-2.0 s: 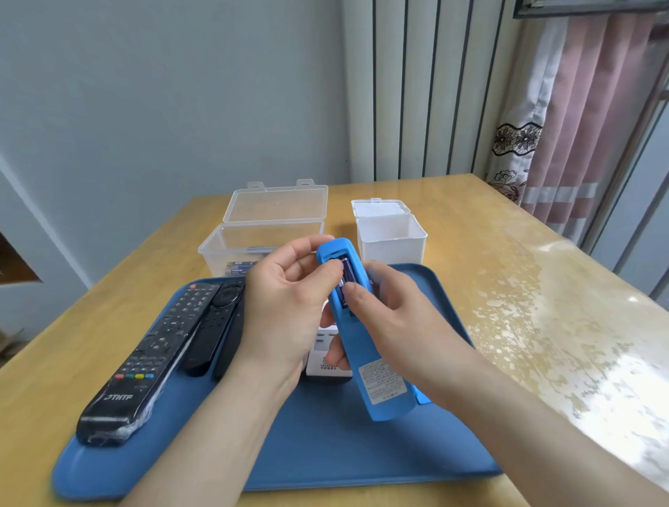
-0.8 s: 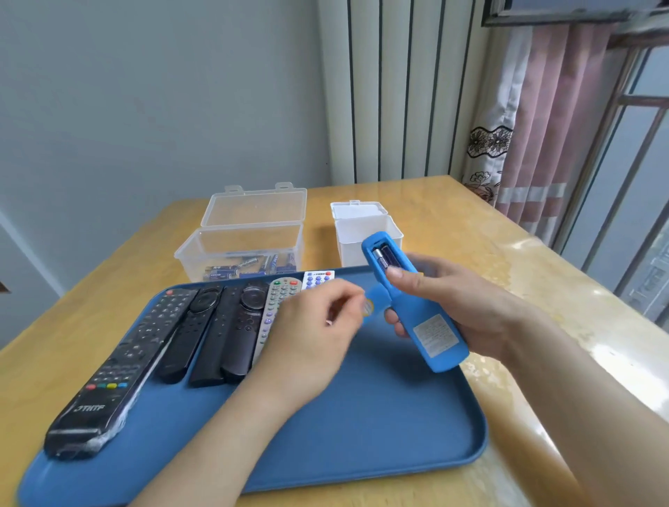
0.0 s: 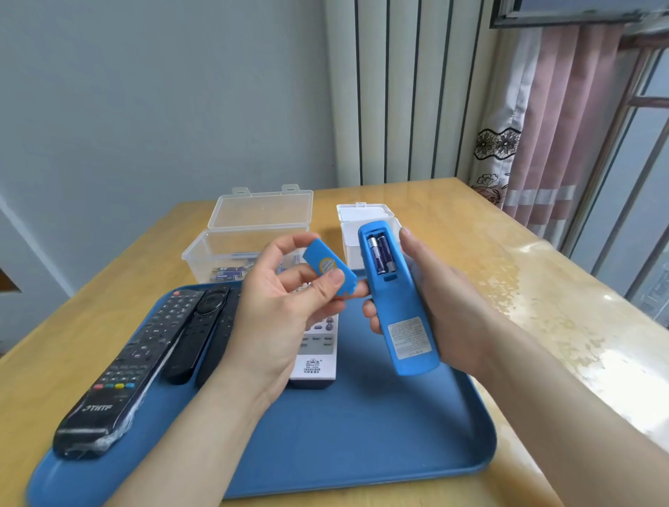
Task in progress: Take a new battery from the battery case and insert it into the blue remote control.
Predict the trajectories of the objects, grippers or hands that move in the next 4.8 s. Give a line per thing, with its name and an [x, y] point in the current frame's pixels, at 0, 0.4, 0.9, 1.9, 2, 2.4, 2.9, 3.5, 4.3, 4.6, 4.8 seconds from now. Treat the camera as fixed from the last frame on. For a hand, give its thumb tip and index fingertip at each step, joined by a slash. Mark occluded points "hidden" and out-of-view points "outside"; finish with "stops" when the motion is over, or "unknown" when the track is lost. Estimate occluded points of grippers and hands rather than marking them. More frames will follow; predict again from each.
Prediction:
blue remote with white face: [397, 299] [376, 309] [373, 309] [376, 312] [374, 313] [371, 311] [370, 309] [365, 308] [345, 270] [400, 316] [403, 310]
blue battery cover: [330, 267] [339, 268] [353, 266] [359, 269] [356, 269] [355, 263] [348, 247] [347, 252] [337, 259] hidden hidden
left hand: [346, 275]/[328, 240] [354, 271]/[338, 236] [373, 295]/[350, 234] [363, 283]/[352, 262] [359, 284]/[350, 259] [354, 278]/[346, 254] [353, 272]/[350, 254] [358, 280]/[357, 245] [337, 256]/[329, 221] [393, 357]/[408, 345] [388, 355]/[423, 355]
right hand: [391, 228]/[355, 264] [371, 231]/[326, 272] [364, 238]/[326, 275] [373, 234]/[336, 275] [372, 238]/[339, 276] [367, 239]/[331, 251] [370, 235]/[328, 254] [363, 233]/[325, 264] [358, 272]/[340, 252] [397, 277]/[380, 278] [370, 313]/[366, 297]

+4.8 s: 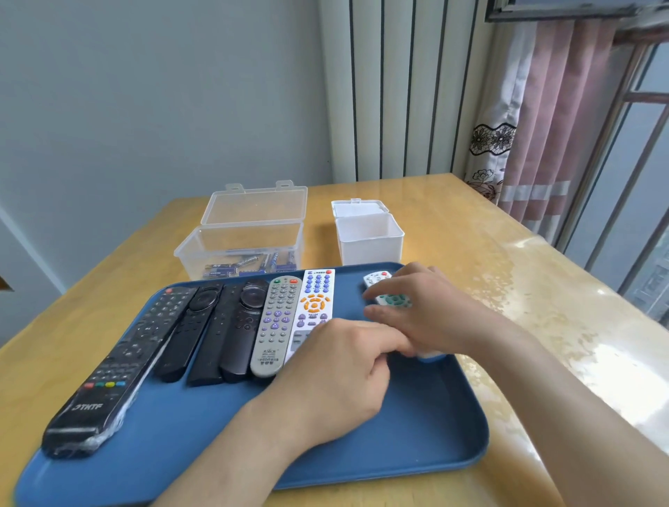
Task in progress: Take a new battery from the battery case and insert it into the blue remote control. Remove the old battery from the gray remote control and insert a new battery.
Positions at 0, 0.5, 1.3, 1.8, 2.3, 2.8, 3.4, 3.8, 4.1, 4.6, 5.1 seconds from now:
blue remote with white face: [397, 306] [393, 294] [402, 274] hidden hidden hidden hidden hidden hidden hidden hidden
dark gray remote with white face and orange buttons: [313, 310] [316, 295] [337, 261] [342, 259] [364, 252] [377, 246] [347, 243] [343, 243] [336, 240] [367, 233] [351, 232]
dark gray battery cover: hidden hidden [341, 309] [346, 313] [357, 285] [366, 426] stops
old purple battery: hidden hidden hidden hidden hidden [389, 278] [362, 287] [357, 292] [353, 294] [380, 273] [369, 290]
old purple battery: hidden hidden hidden hidden hidden [377, 279] [352, 289] [347, 295] [342, 297] [368, 274] [359, 290]
left hand: [381, 351]/[416, 351] [344, 329]/[332, 313] [318, 284]/[322, 230] [341, 276]/[325, 225] [371, 285]/[367, 262] [383, 390]/[388, 374] [368, 303]/[364, 253] [359, 310]/[350, 270] [377, 314]/[352, 277] [356, 293]/[341, 250] [361, 280]/[361, 251]
right hand: [364, 309]/[360, 293] [375, 290]/[378, 287] [346, 280]/[324, 280] [331, 275]/[314, 267] [383, 237]/[344, 257] [390, 240]/[359, 256] [374, 229]/[327, 258] [367, 233]/[322, 268] [359, 235]/[318, 267] [380, 232]/[347, 245] [364, 269]/[326, 262]

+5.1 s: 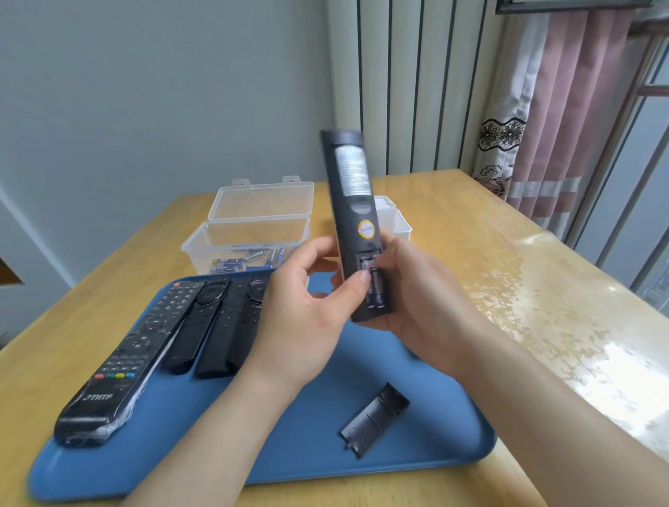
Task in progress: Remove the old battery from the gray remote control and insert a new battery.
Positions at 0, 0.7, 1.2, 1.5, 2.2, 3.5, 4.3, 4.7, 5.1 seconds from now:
dark gray remote with white face and orange buttons: [359, 226] [367, 226] [366, 229] [373, 230] [379, 228] [359, 239] [352, 240] [356, 242] [367, 242]
old purple battery: [376, 284] [362, 294] [362, 295] [369, 295] [366, 263] hidden [340, 283] [317, 278] [302, 302]
old purple battery: [367, 284] [354, 287] [353, 288] [359, 286] hidden [368, 290] [367, 293] [354, 261] [314, 291]
left hand: [369, 274]/[369, 245] [362, 276]/[356, 228] [353, 288]/[355, 229] [360, 292]/[357, 223] [375, 266]/[367, 265] [381, 313]/[361, 277] [374, 311]/[371, 274] [360, 269]/[359, 262] [318, 263]/[337, 260]
right hand: [372, 263]/[333, 256] [359, 284]/[323, 259] [355, 277]/[324, 252] [359, 276]/[333, 256] [365, 246]/[342, 255] [376, 236]/[357, 266] [368, 241]/[357, 275] [379, 227]/[343, 263] [355, 268]/[346, 253]

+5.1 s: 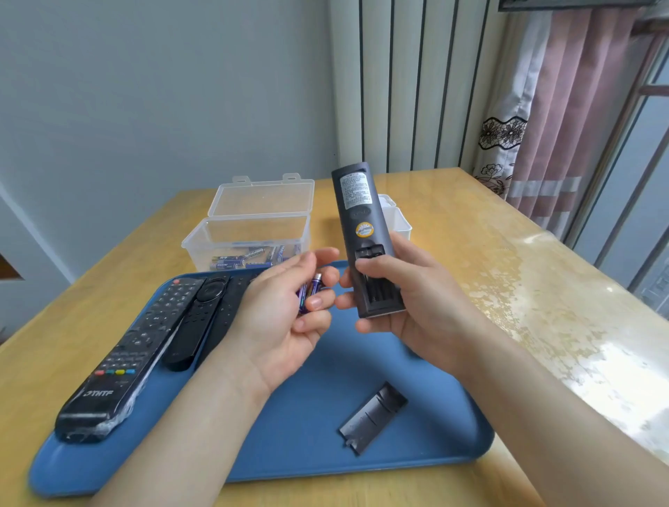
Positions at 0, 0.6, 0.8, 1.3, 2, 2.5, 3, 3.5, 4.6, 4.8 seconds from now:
dark gray remote with white face and orange buttons: [367, 238] [418, 184] [410, 190] [306, 187] [298, 205] [324, 203] [348, 193] [353, 247] [359, 245] [359, 241]
new blue battery: hidden hidden hidden hidden hidden hidden [314, 197] [333, 279] [348, 270] [351, 286]
new blue battery: hidden hidden hidden hidden hidden hidden [297, 219] [291, 270] [321, 273] hidden
left hand: [318, 259]/[337, 256] [346, 215]/[365, 193] [371, 192]/[387, 183] [247, 210]/[266, 220] [282, 235]/[270, 249] [291, 244]/[281, 240] [313, 194]/[322, 204] [315, 260]/[333, 249] [363, 278]/[355, 254] [363, 281]/[350, 291]
right hand: [355, 264]/[346, 250] [412, 203]/[408, 187] [404, 207]/[397, 194] [303, 215]/[303, 203] [284, 229]/[288, 225] [312, 208]/[311, 210] [321, 205]/[321, 205] [327, 278]/[329, 264] [374, 224]/[330, 245] [372, 225]/[333, 250]

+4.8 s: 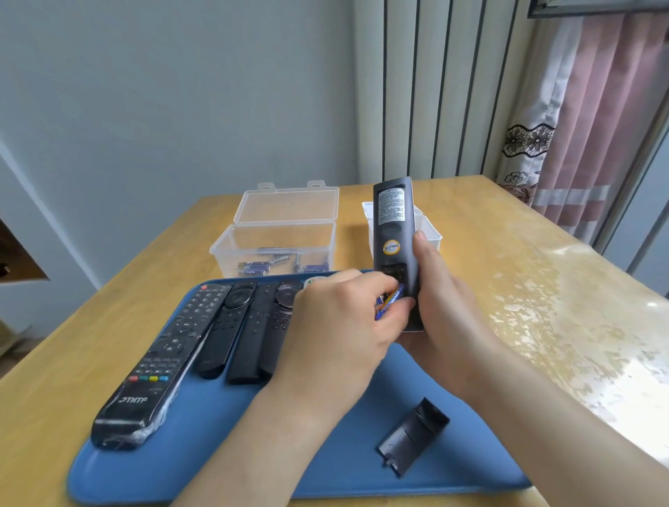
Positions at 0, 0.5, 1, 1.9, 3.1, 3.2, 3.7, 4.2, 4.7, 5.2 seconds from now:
dark gray remote with white face and orange buttons: [396, 253] [403, 258] [395, 261] [376, 251] [383, 257] [385, 256] [375, 249] [396, 242] [411, 248] [396, 255]
dark gray battery cover: [413, 436] [413, 436] [413, 436] [413, 436] [413, 436] [413, 436] [413, 436] [413, 436] [418, 414] [385, 294]
new blue battery: [390, 300] [393, 297] [396, 294] [384, 297] [395, 293] [398, 296] [386, 302] [405, 291] [419, 280] [411, 290]
new blue battery: hidden hidden hidden [348, 284] [338, 261] [344, 270] [374, 292] [393, 292] [410, 281] hidden
left hand: [403, 295]/[389, 305] [400, 316]/[410, 303] [404, 310]/[400, 300] [395, 301]/[373, 300] [340, 241]/[343, 234] [352, 249]/[341, 243] [384, 273]/[382, 253] [382, 275]/[392, 250] [447, 458]/[454, 397] [398, 292]/[395, 285]
right hand: [410, 237]/[369, 262] [412, 243]/[377, 265] [404, 242]/[368, 256] [383, 252]/[347, 271] [374, 288]/[350, 253] [379, 276]/[356, 253] [377, 264]/[353, 251] [383, 278]/[365, 253] [405, 296]/[394, 256] [401, 239]/[370, 253]

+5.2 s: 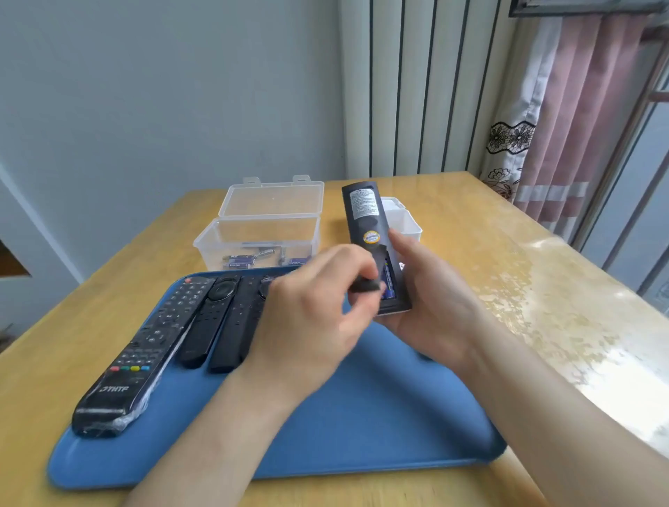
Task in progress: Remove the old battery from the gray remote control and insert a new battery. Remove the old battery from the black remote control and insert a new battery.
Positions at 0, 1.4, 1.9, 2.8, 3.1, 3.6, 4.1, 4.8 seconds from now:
dark gray remote with white face and orange buttons: [374, 247] [374, 240] [346, 223] [395, 312] [393, 317] [396, 358] stops
rounded black remote with light gray face: [293, 337] [293, 337] [293, 337] [293, 337] [293, 337] [314, 290] [357, 250] [378, 245]
left hand: [373, 281]/[369, 273] [387, 305]/[388, 261] [342, 258]/[349, 244] [413, 364]/[398, 290] [396, 329]/[385, 322] [314, 308]/[308, 293] [356, 268]/[342, 227] [390, 306]/[377, 242]
right hand: [378, 231]/[349, 244] [382, 228]/[353, 246] [368, 242]/[337, 230] [416, 294]/[417, 284] [376, 289]/[350, 280] [361, 294]/[363, 301] [362, 263]/[335, 264] [379, 262]/[348, 263]

